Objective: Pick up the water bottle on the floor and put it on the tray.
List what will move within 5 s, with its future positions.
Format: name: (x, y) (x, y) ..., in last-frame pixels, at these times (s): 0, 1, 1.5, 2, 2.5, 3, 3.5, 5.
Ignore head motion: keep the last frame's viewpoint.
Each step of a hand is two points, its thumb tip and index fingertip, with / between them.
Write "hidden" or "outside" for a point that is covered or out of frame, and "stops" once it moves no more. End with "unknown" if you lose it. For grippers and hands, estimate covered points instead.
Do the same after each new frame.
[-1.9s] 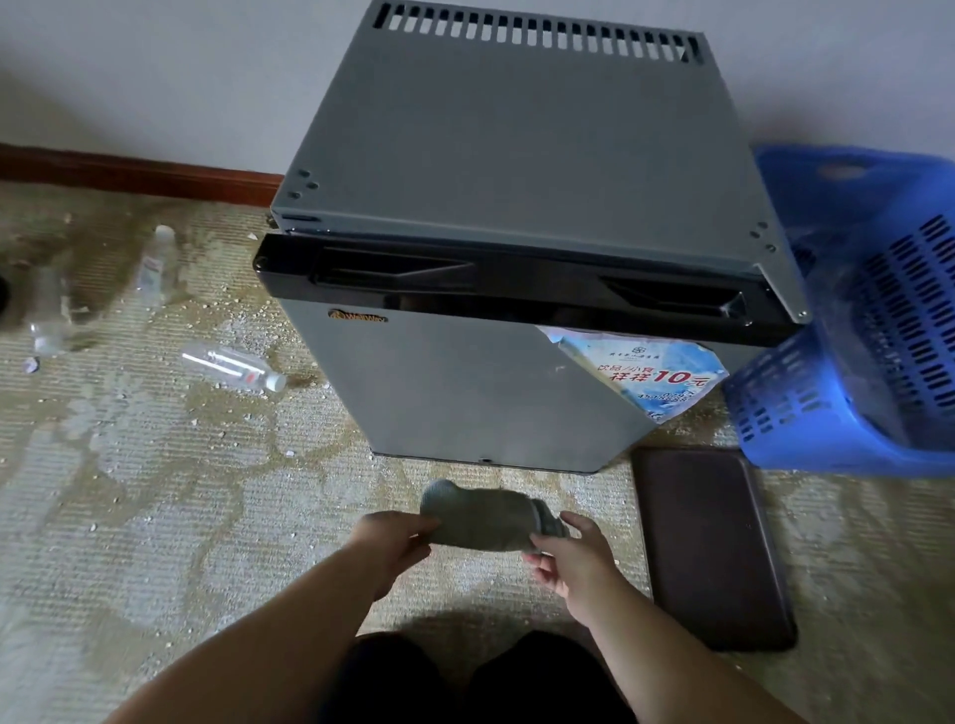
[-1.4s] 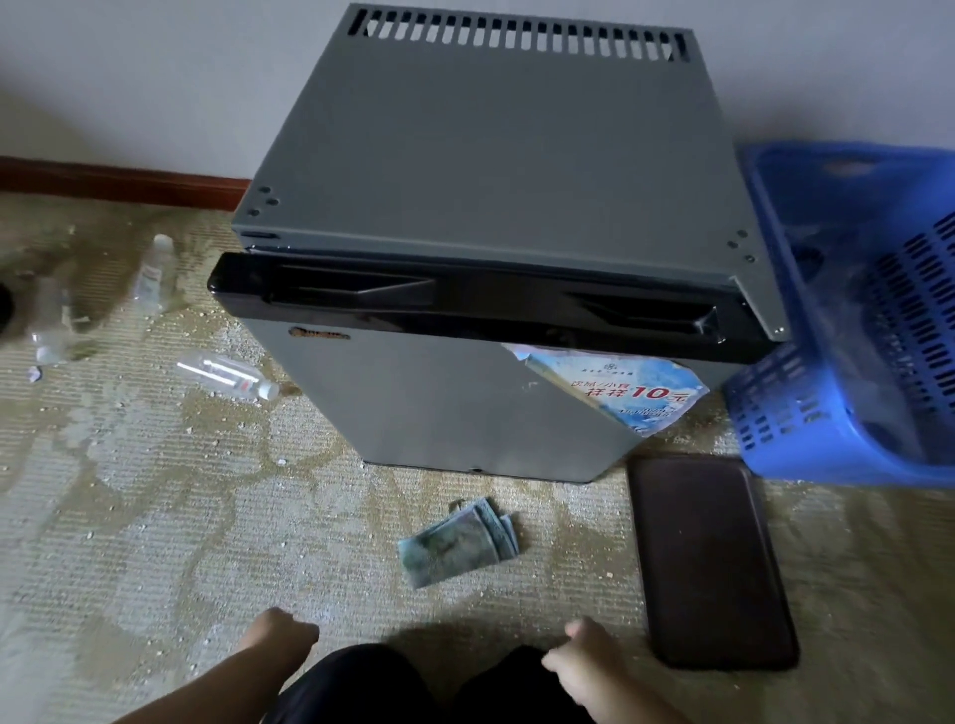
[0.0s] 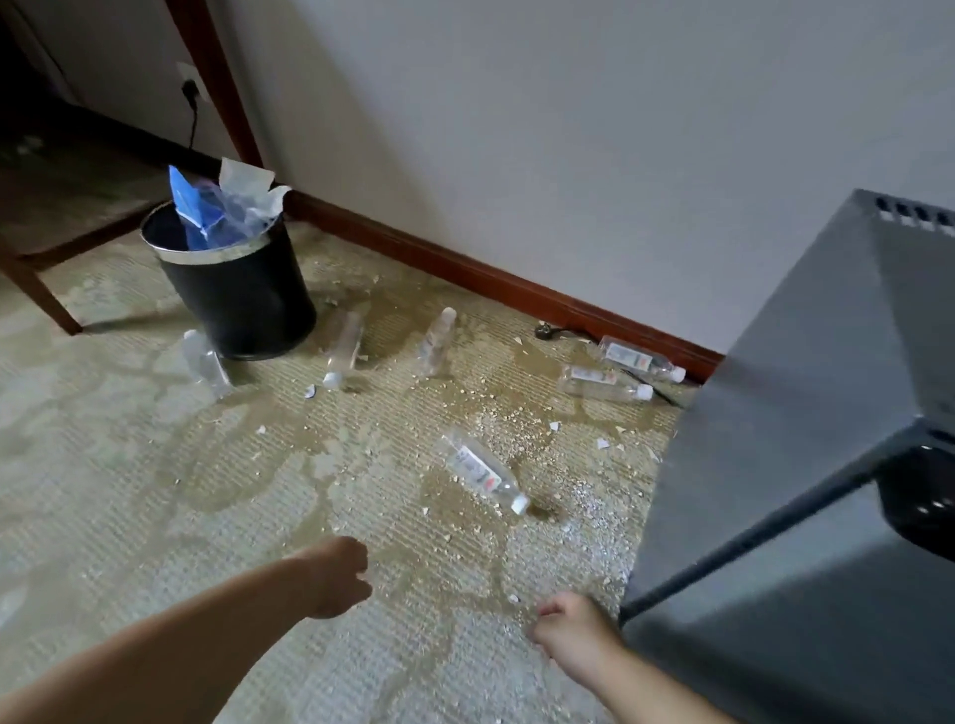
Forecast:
clear water bottle with white cap: (483, 470) (481, 449) (486, 466) (583, 624) outside outside outside hidden
left hand: (374, 574)/(367, 551) (348, 413)/(355, 398) (458, 491)/(457, 453) (591, 661)/(595, 621) outside outside outside (528, 560)/(527, 534)
right hand: (521, 629)/(531, 624) (483, 470)/(492, 422) (533, 426)/(505, 457) (585, 585)/(584, 557) outside outside outside outside

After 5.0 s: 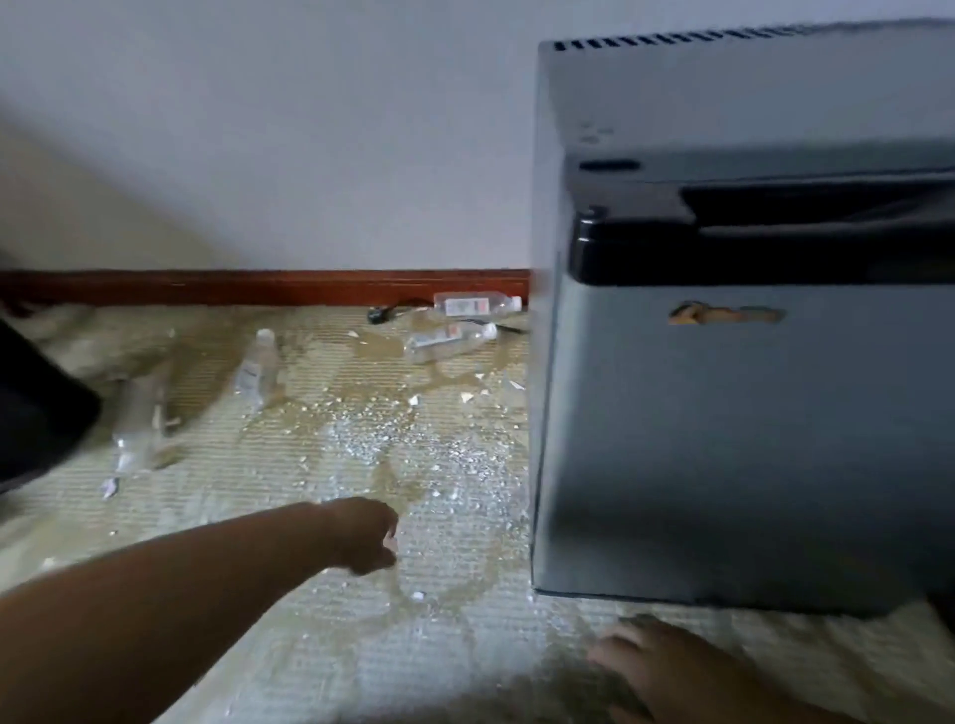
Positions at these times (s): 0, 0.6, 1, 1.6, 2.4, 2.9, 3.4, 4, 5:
clear water bottle with white cap: outside outside outside outside (286, 435) (635, 556) outside outside outside
left hand: (399, 543)/(396, 517) outside outside (7, 499)/outside (262, 512)/(279, 512) unknown
right hand: (602, 688)/(582, 653) (181, 497)/(199, 465) (152, 533)/(168, 497) (230, 505)/(241, 460) (301, 387)/(304, 418) unknown

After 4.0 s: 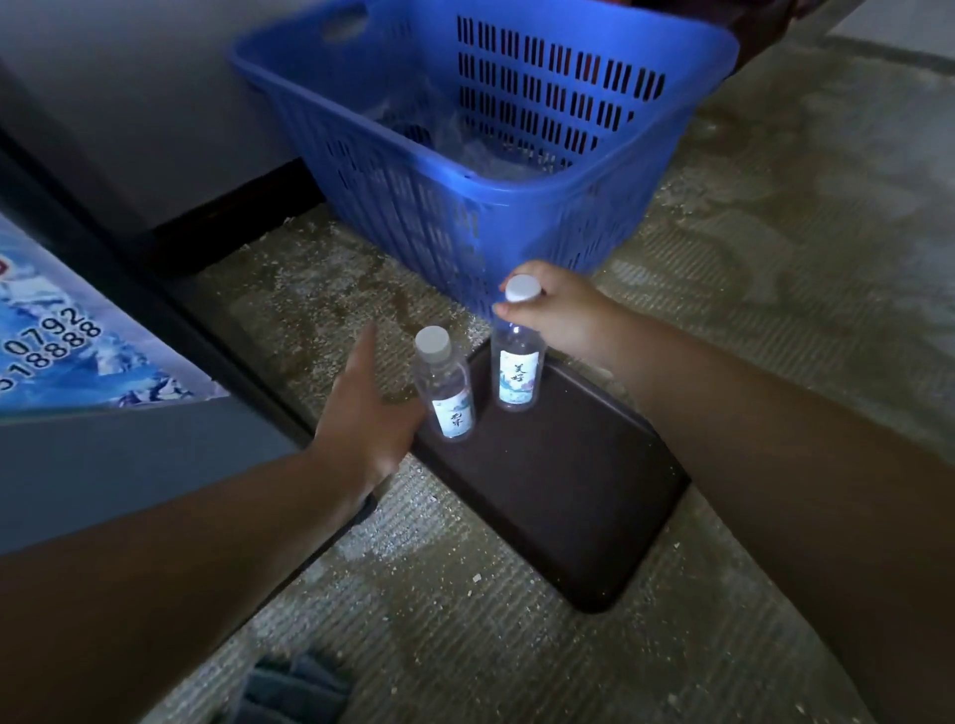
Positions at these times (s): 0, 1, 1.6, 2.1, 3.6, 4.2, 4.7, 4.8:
clear water bottle with white cap: (518, 346) (498, 356) stops
clear water bottle with white cap: outside outside outside outside outside outside (381, 582) (412, 555)
left hand: (444, 392)/(366, 314) (400, 422)/(352, 363) outside outside outside outside/(154, 723) (383, 515)/(402, 523) (400, 500)/(429, 500)
right hand: (490, 305)/(498, 288) (502, 262)/(502, 233) outside outside outside outside/(124, 676) (375, 490)/(386, 493) (406, 465)/(414, 466)

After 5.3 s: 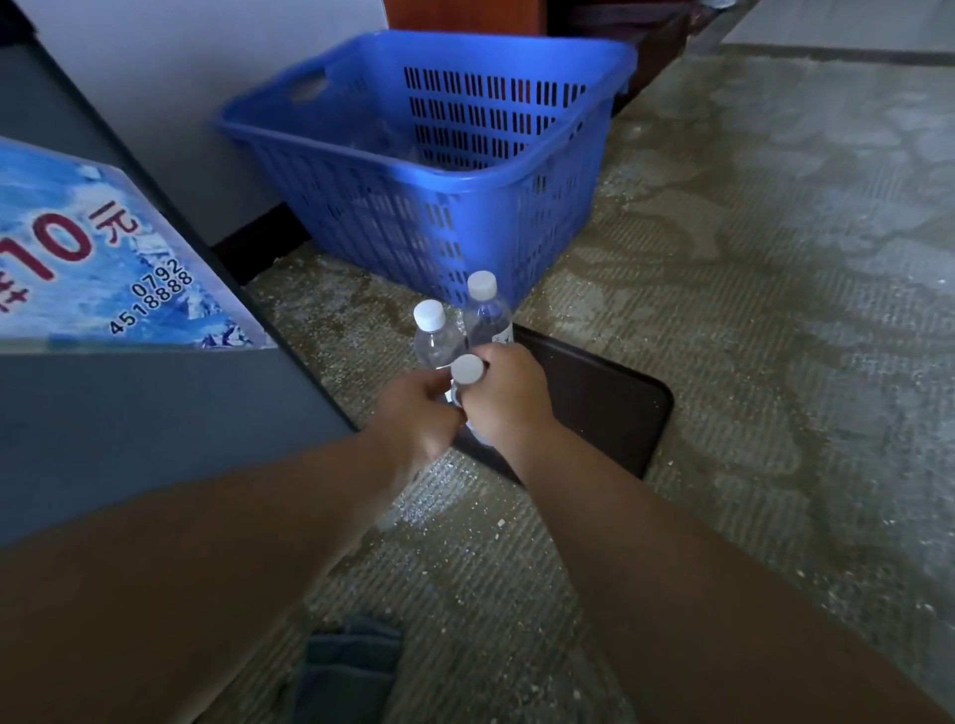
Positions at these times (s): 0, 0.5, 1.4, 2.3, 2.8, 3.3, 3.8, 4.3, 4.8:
clear water bottle with white cap: outside outside outside outside outside outside outside outside (419, 586)
left hand: (466, 412)/(480, 377) (456, 429)/(459, 379) (470, 438)/(477, 397) outside outside outside outside outside (340, 638)/(331, 620)
right hand: (463, 379)/(462, 373) (491, 384)/(494, 349) (487, 391)/(499, 367) outside outside outside outside unknown

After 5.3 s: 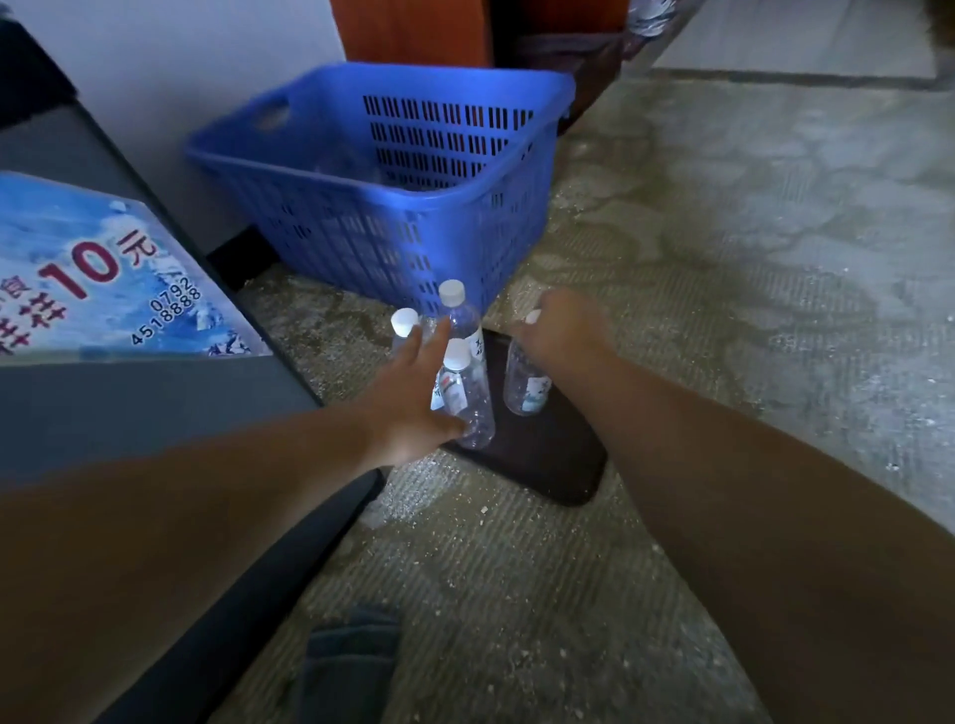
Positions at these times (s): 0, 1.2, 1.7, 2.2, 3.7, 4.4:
clear water bottle with white cap: (527, 367) (492, 361) stops
clear water bottle with white cap: outside outside outside outside (270, 621) (542, 412)
left hand: (467, 426)/(446, 313) (346, 625)/(345, 617) unknown
right hand: (515, 324)/(537, 322) (460, 570)/(471, 554) unknown

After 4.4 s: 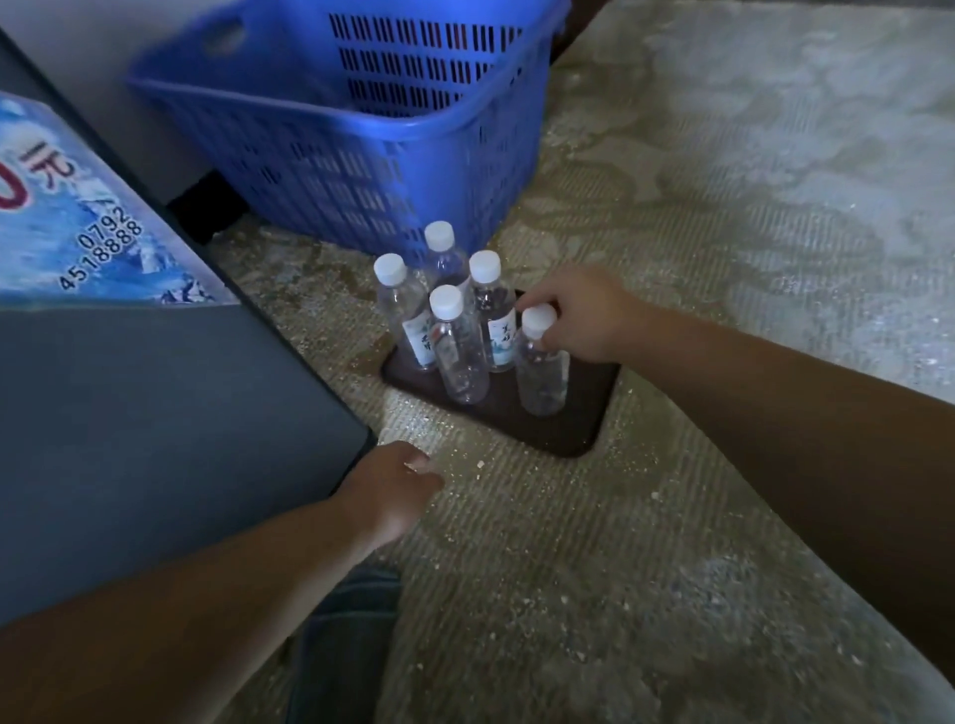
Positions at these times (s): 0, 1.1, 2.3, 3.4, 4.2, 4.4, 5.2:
clear water bottle with white cap: (542, 361) (503, 362) stops
clear water bottle with white cap: outside outside outside outside outside outside (591, 392)
left hand: (438, 465)/(428, 454) outside outside outside outside outside (577, 436)/(555, 404)
right hand: (539, 341)/(519, 304) outside outside outside outside outside (563, 389)/(562, 354)

